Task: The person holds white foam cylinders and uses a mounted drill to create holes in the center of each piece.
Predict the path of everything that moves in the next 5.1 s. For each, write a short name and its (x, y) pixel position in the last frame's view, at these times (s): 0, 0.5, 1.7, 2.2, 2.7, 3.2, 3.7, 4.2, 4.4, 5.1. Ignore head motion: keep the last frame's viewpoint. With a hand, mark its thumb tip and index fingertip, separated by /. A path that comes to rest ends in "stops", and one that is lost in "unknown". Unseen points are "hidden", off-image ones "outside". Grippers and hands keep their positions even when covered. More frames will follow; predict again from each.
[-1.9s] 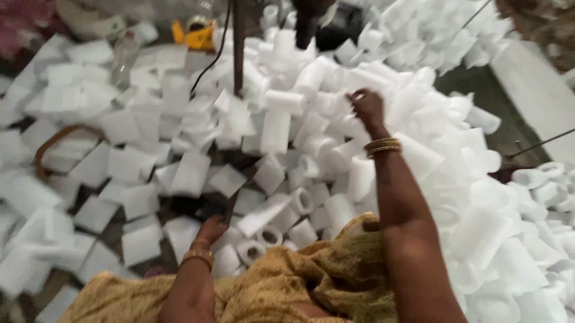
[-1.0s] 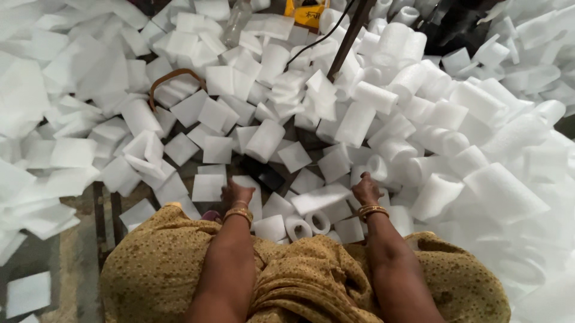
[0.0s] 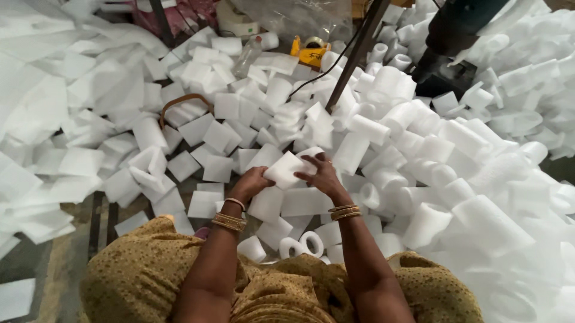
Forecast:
white foam square: (284, 170) (297, 159) (288, 167) (295, 172) (303, 169) (307, 163) (316, 159) (330, 160) (347, 156) (373, 121)
white foam tube: (311, 161) (320, 168) (322, 161) (316, 163) (337, 153) (356, 151) (374, 150) (355, 144) (371, 140) (403, 100)
left hand: (274, 184)/(273, 177) (300, 185)/(278, 144) (268, 150)/(289, 143) (272, 150)/(300, 144) (283, 146)/(318, 147) (278, 144)/(311, 139) (288, 139)/(322, 135) (316, 132)/(350, 133) (333, 129)/(367, 131) (360, 94)/(394, 98)
right hand: (299, 173)/(305, 158) (321, 153)/(322, 152) (332, 160)/(330, 144) (307, 197)/(317, 140) (317, 176)/(347, 132) (364, 142)/(398, 112) (330, 164)/(363, 127) (338, 164)/(369, 126) (359, 161)/(382, 119) (393, 110)/(412, 83)

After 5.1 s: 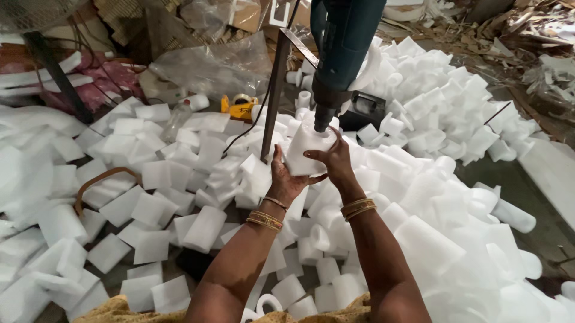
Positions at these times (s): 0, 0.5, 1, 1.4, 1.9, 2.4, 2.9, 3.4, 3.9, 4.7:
white foam square: (295, 165) (293, 162) (249, 193) (216, 225) (212, 254) (200, 260) (200, 260) (214, 235) (220, 234) hidden
white foam tube: (313, 144) (311, 143) (275, 185) (250, 213) (241, 243) (231, 249) (230, 247) (244, 235) (245, 225) hidden
left hand: (275, 143)/(309, 140) (273, 138)/(306, 134) (225, 166)/(259, 156) (189, 193)/(227, 162) (195, 226)/(223, 183) (178, 240)/(198, 185) (173, 234)/(199, 187) (183, 224)/(208, 187) (211, 196)/(225, 188) (136, 197)/(83, 192)
right hand: (305, 154)/(318, 126) (305, 149)/(320, 120) (273, 212)/(289, 159) (250, 251)/(265, 175) (258, 243)/(251, 218) (252, 238)/(241, 215) (253, 231)/(236, 213) (261, 207)/(244, 202) (261, 221)/(255, 207) (281, 234)/(280, 227)

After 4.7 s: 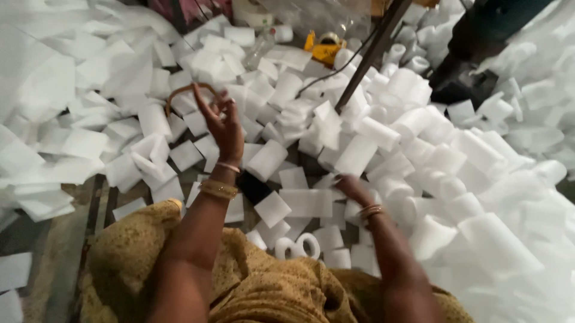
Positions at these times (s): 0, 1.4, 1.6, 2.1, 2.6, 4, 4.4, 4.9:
white foam square: hidden hidden hidden hidden hidden (272, 146) (284, 158) (290, 169)
white foam tube: hidden (334, 170) (340, 176) (370, 168) (380, 176) (294, 135) (303, 139) (309, 153)
left hand: (234, 102)/(194, 85) (220, 132)/(164, 79) (229, 137)/(181, 86) (258, 162)/(229, 114) (299, 137)/(292, 103) (267, 137)/(270, 124) (274, 135)/(288, 125) (282, 142)/(300, 138)
right hand: (333, 183)/(333, 177) (334, 170)/(340, 171) (340, 176)/(348, 178) (371, 171)/(377, 178) (384, 171)/(384, 179) (298, 156)/(303, 130) (299, 170)/(302, 148) (303, 186)/(311, 126)

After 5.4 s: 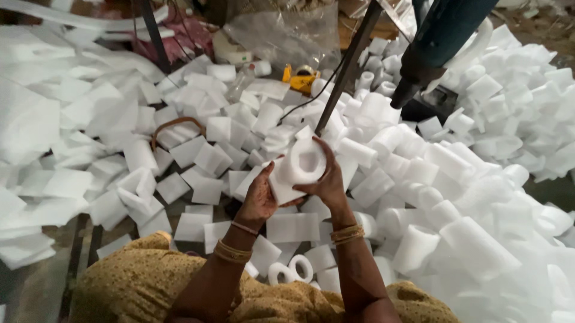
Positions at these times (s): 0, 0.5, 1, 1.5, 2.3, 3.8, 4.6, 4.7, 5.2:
white foam square: (284, 186) (285, 182) (326, 162) (350, 134) (330, 145) (285, 203) (287, 200) (286, 194) (280, 191)
white foam tube: (305, 161) (305, 163) (348, 148) (379, 121) (353, 140) (309, 205) (312, 203) (310, 199) (300, 196)
left hand: (265, 164)/(287, 158) (260, 162)/(283, 155) (312, 146)/(339, 145) (338, 118)/(361, 119) (319, 127)/(343, 125) (294, 175)/(317, 150) (279, 171)/(299, 142) (271, 168)/(293, 140) (263, 164)/(277, 140)
right hand: (291, 189)/(312, 140) (292, 177)/(312, 147) (342, 159)/(357, 129) (372, 126)/(386, 103) (354, 155)/(371, 122) (306, 226)/(320, 197) (311, 213)/(321, 183) (312, 204)/(319, 175) (307, 190)/(308, 173)

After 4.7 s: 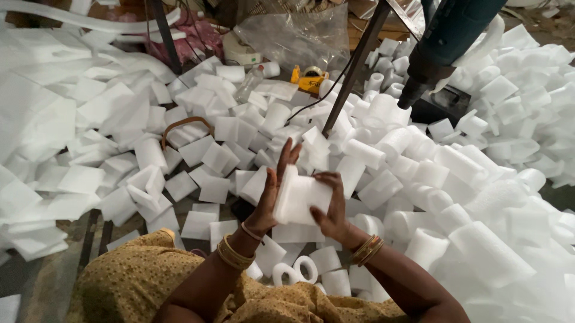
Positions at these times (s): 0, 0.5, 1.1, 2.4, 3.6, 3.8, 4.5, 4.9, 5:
white foam tube: (309, 200) (300, 196) (293, 199) hidden hidden hidden hidden hidden hidden
white foam tube: (305, 269) (305, 269) (305, 269) (305, 269) (305, 269) (297, 255) (322, 214) (315, 193) (314, 195)
short white foam tube: hidden hidden hidden hidden hidden hidden (290, 228) (307, 241) (307, 241)
left hand: (269, 168)/(294, 140) (262, 164)/(279, 139) (261, 159)/(256, 140) (256, 146)/(227, 110) (251, 263)/(251, 245) (251, 263)/(254, 237) (290, 225)/(289, 211) (285, 233)/(286, 219) (283, 231)/(283, 219)
right hand: (312, 205)/(320, 176) (308, 191)/(310, 173) (307, 200)/(306, 192) (471, 145)/(467, 135) (287, 262)/(284, 245) (295, 264)/(285, 249) (329, 206)/(326, 205) (319, 194)/(328, 193) (319, 194)/(328, 192)

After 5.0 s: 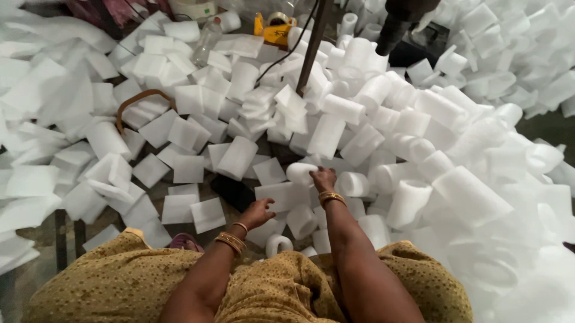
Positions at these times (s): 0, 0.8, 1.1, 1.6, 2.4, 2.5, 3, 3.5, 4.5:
white foam square: hidden (286, 165) (281, 166) (272, 170) (268, 169) (267, 169) (276, 165) (302, 162) (342, 101)
white foam tube: (302, 172) (303, 185) (293, 188) (298, 172) (281, 158) (279, 155) (297, 147) (317, 142) (374, 72)
left hand: (275, 215)/(273, 201) (281, 179)/(275, 174) (278, 179)/(269, 169) (257, 156)/(274, 154) (248, 156)/(271, 148) (246, 155)/(268, 147) (253, 151)/(278, 141) (278, 140)/(309, 137) (319, 81)/(349, 78)
right hand: (307, 170)/(316, 166) (309, 176)/(303, 163) (300, 179)/(300, 169) (302, 164)/(294, 156) (288, 152)/(286, 130) (280, 162)/(285, 124) (282, 163)/(312, 121) (306, 158)/(328, 121) (362, 88)/(378, 59)

